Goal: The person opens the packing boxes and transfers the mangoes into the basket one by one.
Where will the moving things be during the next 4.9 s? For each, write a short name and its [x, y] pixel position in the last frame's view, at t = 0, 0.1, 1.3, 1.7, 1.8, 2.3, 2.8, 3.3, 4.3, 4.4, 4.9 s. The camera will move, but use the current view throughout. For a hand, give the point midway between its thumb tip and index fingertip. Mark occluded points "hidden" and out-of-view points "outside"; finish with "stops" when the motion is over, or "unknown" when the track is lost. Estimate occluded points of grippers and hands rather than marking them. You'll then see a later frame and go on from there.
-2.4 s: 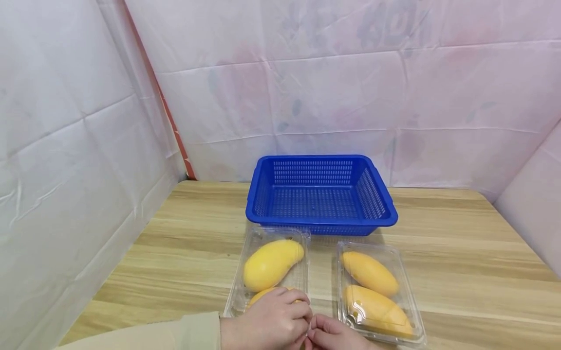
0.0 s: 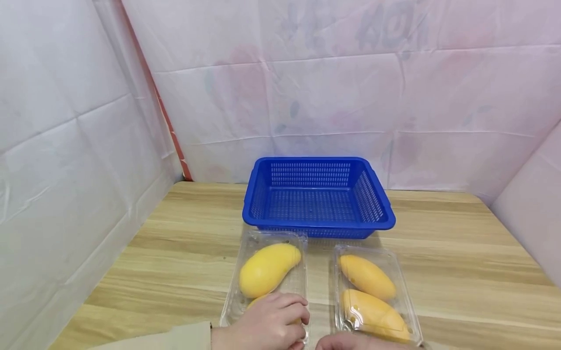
left hand: [311, 340] [310, 340] [315, 344] [315, 263] [315, 260] [319, 249] [316, 249] [314, 248] [295, 222] [292, 220] [273, 208]

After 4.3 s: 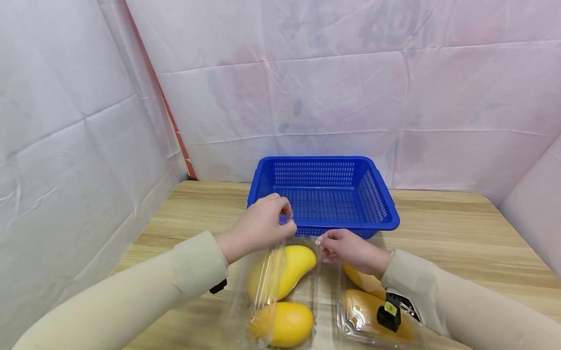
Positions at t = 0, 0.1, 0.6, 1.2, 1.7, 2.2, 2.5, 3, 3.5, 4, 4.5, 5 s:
clear plastic clamshell box: [274, 290] [274, 289] [275, 289] [261, 286] [253, 286] [252, 286] [252, 285] [252, 284] [253, 287] stops
left hand: [297, 223] [295, 220] [275, 209] [237, 206] [215, 211] [205, 218] [203, 223] [203, 230] [203, 244] [207, 254] [211, 249] [271, 244]
right hand: [329, 247] [330, 248] [334, 245] [332, 252] [334, 252] [333, 250] [334, 249] [335, 248] [335, 249] [335, 249] [337, 247] [360, 248]

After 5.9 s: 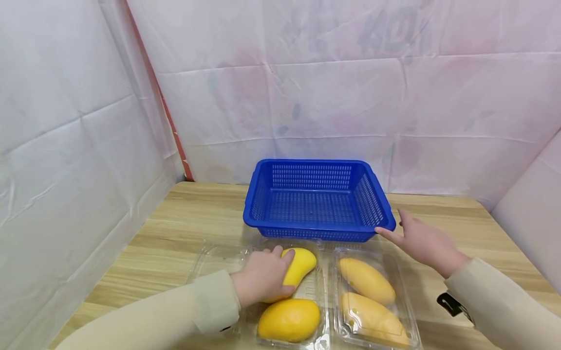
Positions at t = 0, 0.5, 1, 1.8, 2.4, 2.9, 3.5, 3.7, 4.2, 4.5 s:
curved bright yellow mango: [286, 271] [287, 270] [288, 266] [290, 263] [292, 251] [291, 231] [291, 213] [292, 207] [291, 201] hidden
left hand: [302, 273] [304, 273] [304, 268] [302, 266] [303, 253] [302, 232] [303, 212] [304, 206] [305, 200] unknown
right hand: [402, 220] [392, 216] stops

